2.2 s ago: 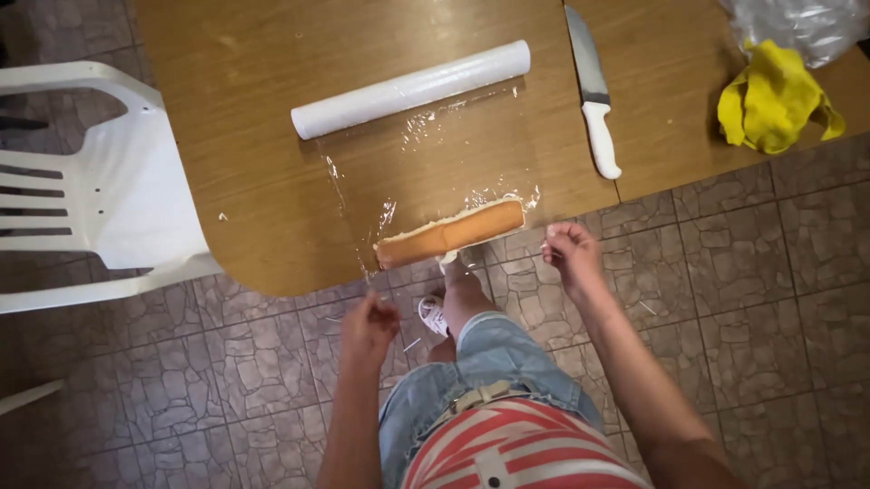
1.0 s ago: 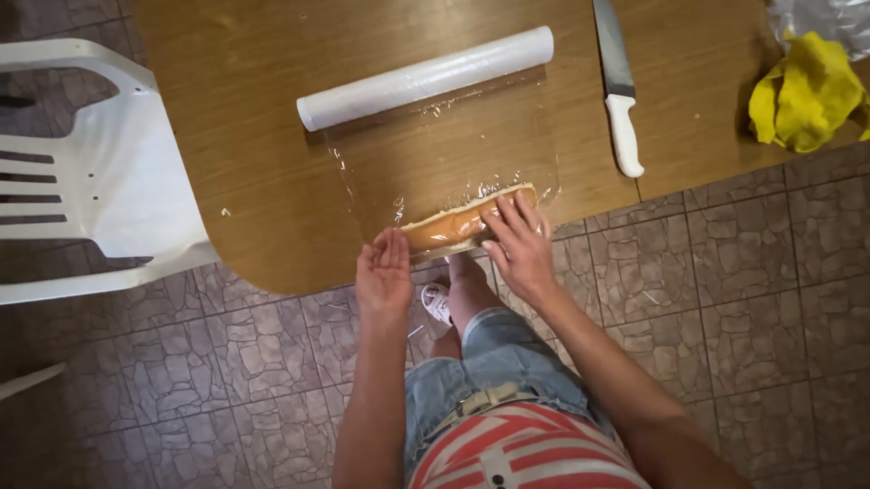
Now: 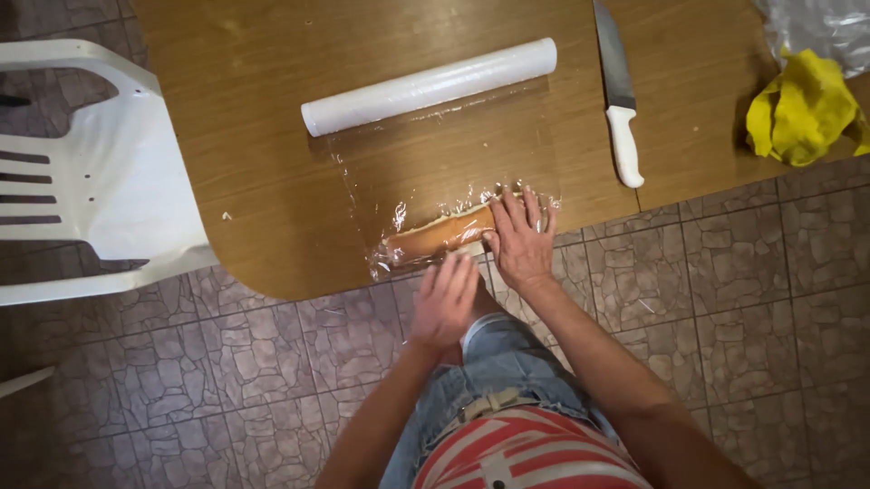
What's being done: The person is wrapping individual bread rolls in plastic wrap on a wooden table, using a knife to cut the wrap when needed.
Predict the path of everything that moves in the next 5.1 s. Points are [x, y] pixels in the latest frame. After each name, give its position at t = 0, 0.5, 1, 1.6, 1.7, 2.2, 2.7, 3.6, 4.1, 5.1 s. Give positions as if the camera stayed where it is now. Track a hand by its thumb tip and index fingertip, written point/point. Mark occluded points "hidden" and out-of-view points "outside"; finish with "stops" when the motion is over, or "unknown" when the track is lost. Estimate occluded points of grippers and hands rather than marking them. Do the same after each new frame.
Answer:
long filled bread roll: [462, 228] [467, 221] [471, 210] [458, 201] [457, 200] [454, 189] [451, 176] [446, 157] [433, 153] [433, 140]
white roll of plastic wrap: [430, 87] [430, 87] [430, 87] [430, 87] [430, 87] [430, 87] [430, 87] [430, 87] [430, 87] [425, 59]
left hand: [463, 286]/[475, 262] [471, 259]/[452, 223] [468, 229]/[441, 199] [458, 222]/[436, 196] [458, 219]/[433, 197] [450, 194]/[425, 184] [462, 185]/[450, 161] [455, 168]/[427, 151] [420, 191]/[388, 157] [455, 139]/[445, 127]
right hand: [482, 234]/[493, 200] [481, 226]/[493, 195] [510, 171]/[520, 175] [453, 215]/[464, 172] [452, 213]/[467, 175] [455, 181]/[469, 173] [441, 153]/[457, 153] [446, 158]/[471, 142] [441, 142]/[467, 128] [416, 91]/[386, 53]

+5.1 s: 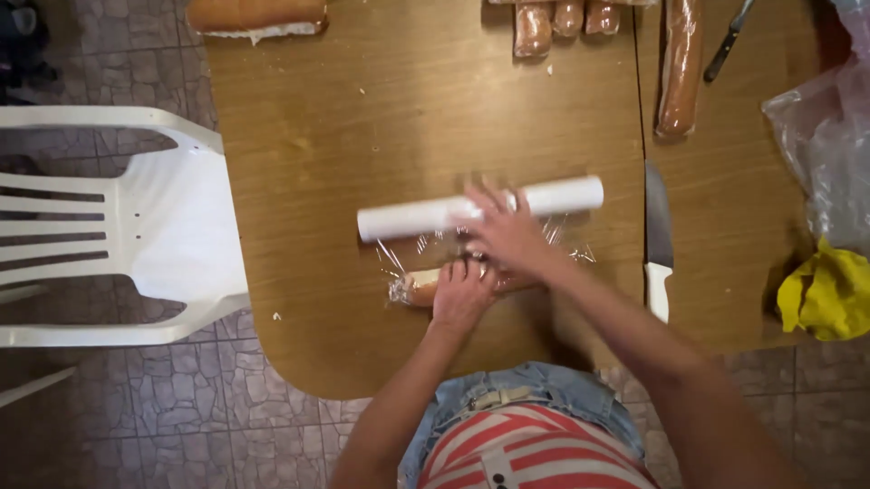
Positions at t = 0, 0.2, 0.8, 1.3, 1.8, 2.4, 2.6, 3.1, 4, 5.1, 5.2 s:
long filled bread roll: [477, 280] [480, 278] [476, 304] [476, 302] [478, 294] [462, 301] [467, 298] [479, 294] stops
white roll of plastic wrap: [480, 209] [473, 162] [470, 164] [471, 166] [470, 164] [470, 164] [470, 164] [470, 164] [470, 164] [472, 127] [472, 127]
large white-handled knife: [658, 253] [658, 253] [658, 253] [658, 253] [657, 253] [494, 277] [461, 269] [498, 261] [650, 268] stops
left hand: [499, 283]/[490, 271] [501, 281]/[494, 258] [483, 298]/[489, 287] [490, 308]/[489, 283] [480, 322]/[486, 277] [425, 291]/[426, 282] [445, 302]/[427, 281] [431, 294]/[437, 282] [468, 308]/[492, 283] [490, 295]/[499, 284] [495, 300]/[500, 283]
right hand: [469, 242]/[447, 214] [471, 183]/[466, 142] [458, 182]/[459, 148] [460, 184]/[460, 148] [619, 267]/[662, 246] [492, 293]/[502, 280] [468, 278]/[470, 272] [510, 264]/[506, 254] [644, 280]/[655, 276] [488, 149]/[475, 112] [492, 170]/[488, 122]

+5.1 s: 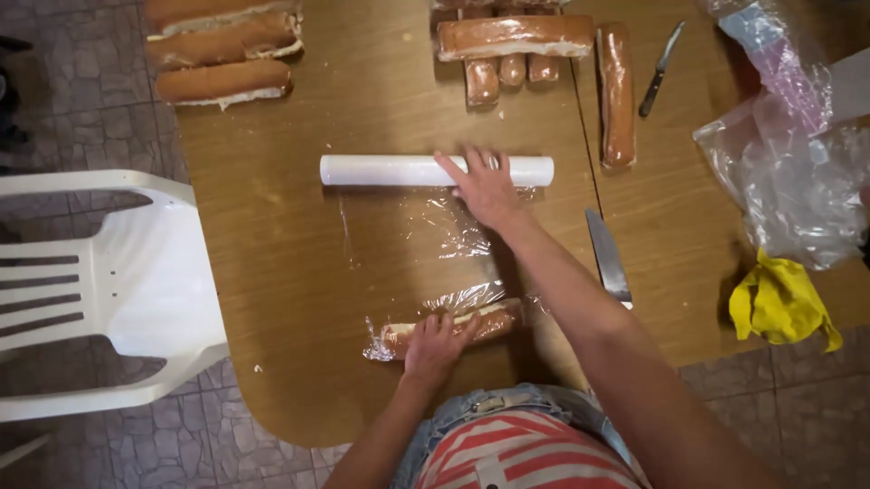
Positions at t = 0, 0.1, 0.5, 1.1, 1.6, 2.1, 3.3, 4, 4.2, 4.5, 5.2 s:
long filled bread roll: [451, 329] [454, 326] [450, 328] [459, 336] [465, 337] [459, 337] [454, 291] [449, 316] [462, 312] [507, 343] [456, 322]
white roll of plastic wrap: [436, 171] [435, 172] [439, 195] stops
left hand: [466, 329]/[475, 317] [472, 332]/[475, 316] [473, 342]/[470, 316] [448, 358]/[459, 344] [445, 352]/[458, 344] [450, 355]/[456, 338] [449, 288]/[448, 274] [469, 325]/[453, 281] [510, 336]/[471, 303] [519, 351]/[484, 296] [498, 353]/[448, 293]
right hand: [453, 190]/[437, 158] [458, 210]/[450, 167] [484, 320]/[478, 293] [478, 355]/[486, 332] [567, 416]/[559, 392] [527, 438]/[523, 454] [458, 318]/[455, 273] [471, 376]/[459, 347] [519, 341]/[521, 292] [555, 383]/[543, 351] [516, 246]/[511, 234]

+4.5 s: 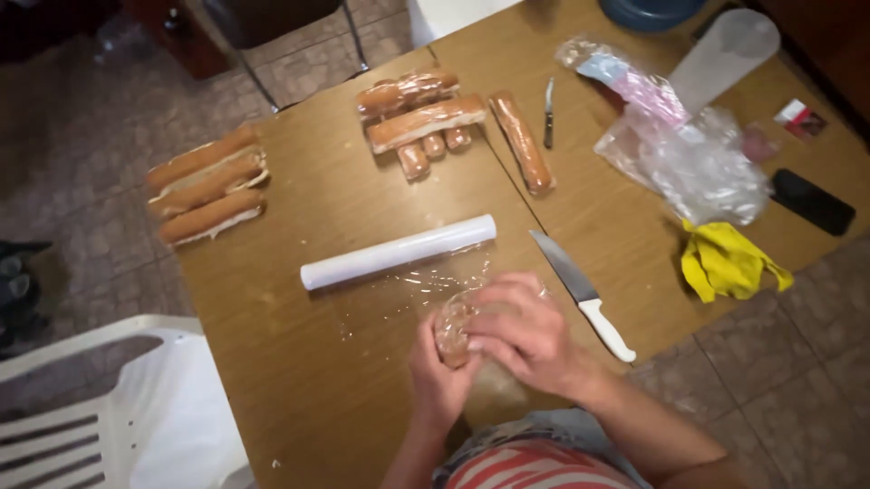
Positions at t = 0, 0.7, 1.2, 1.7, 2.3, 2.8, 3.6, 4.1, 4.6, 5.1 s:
long filled bread roll: [457, 331] [427, 341] [448, 343] [450, 345] [452, 347] [457, 351] [457, 348] [458, 357] stops
left hand: [482, 347]/[441, 310] [470, 358]/[414, 318] [491, 362]/[437, 313] [491, 372]/[435, 315] [491, 372]/[444, 318] [480, 389]/[451, 325] [477, 385]/[446, 322] [495, 388]/[463, 331] [487, 373]/[456, 326] [477, 390]/[454, 330]
right hand: [480, 334]/[469, 316] [465, 269]/[460, 261] [453, 335]/[458, 321] [459, 343]/[464, 321] [461, 345]/[470, 335] [469, 333]/[472, 331] [489, 327]/[493, 323] [462, 364]/[469, 350] [473, 356]/[479, 342] [480, 338]/[480, 337]

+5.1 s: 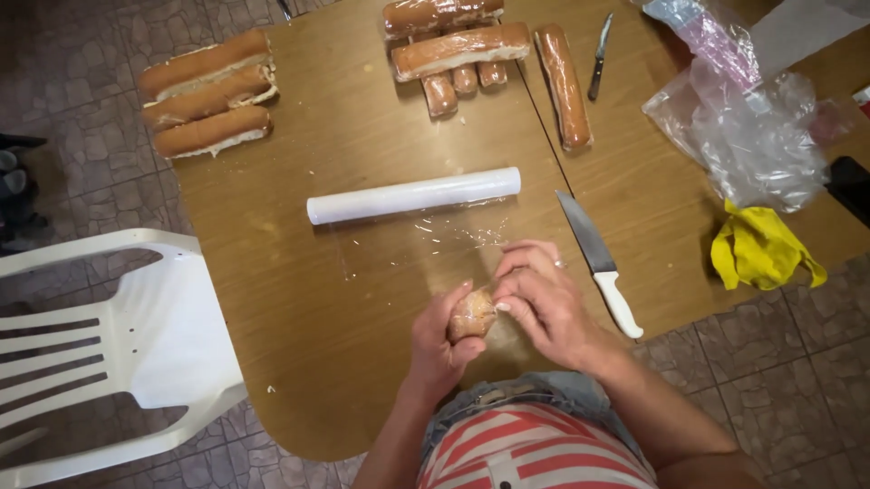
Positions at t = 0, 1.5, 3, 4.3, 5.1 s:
long filled bread roll: [470, 315] [466, 312] [475, 320] [469, 305] [472, 291]
left hand: [483, 351]/[465, 286] [484, 336]/[460, 282] [501, 341]/[482, 290] [490, 319]/[473, 280] [487, 303]/[468, 276]
right hand: [497, 301]/[495, 298] [492, 300]/[478, 296] [483, 304]/[501, 310] [473, 303]/[500, 298] [459, 257]/[463, 262]

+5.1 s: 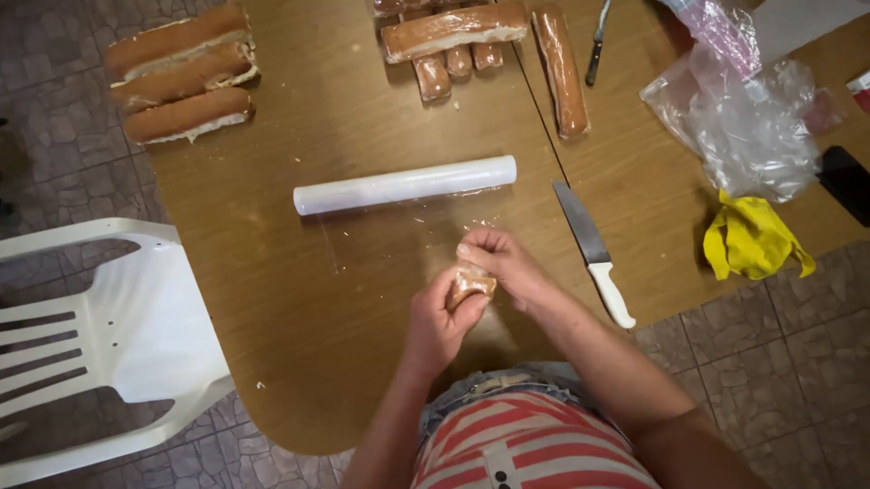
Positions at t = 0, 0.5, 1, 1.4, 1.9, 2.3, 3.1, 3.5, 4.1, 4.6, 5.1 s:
long filled bread roll: [470, 287] [469, 306] [439, 304] [408, 302] [401, 325] [419, 326] [422, 318] [408, 333] [467, 301] [469, 317] [487, 316]
left hand: [486, 299]/[467, 272] [500, 322]/[446, 267] [443, 304]/[434, 294] [337, 303]/[340, 304] [374, 357]/[342, 355] [402, 375]/[373, 357] [423, 367]/[383, 332] [466, 306]/[439, 273] [490, 330]/[466, 279] [494, 340]/[479, 288] [504, 357]/[488, 301]
right hand: [457, 251]/[460, 256] [452, 279]/[441, 278] [485, 259]/[486, 248] [509, 300]/[510, 288] [553, 270]/[558, 264] [456, 283]/[473, 255] [448, 276]/[455, 263] [452, 271]/[454, 262] [513, 276]/[519, 263] [475, 310]/[478, 307] [485, 279]/[494, 286]

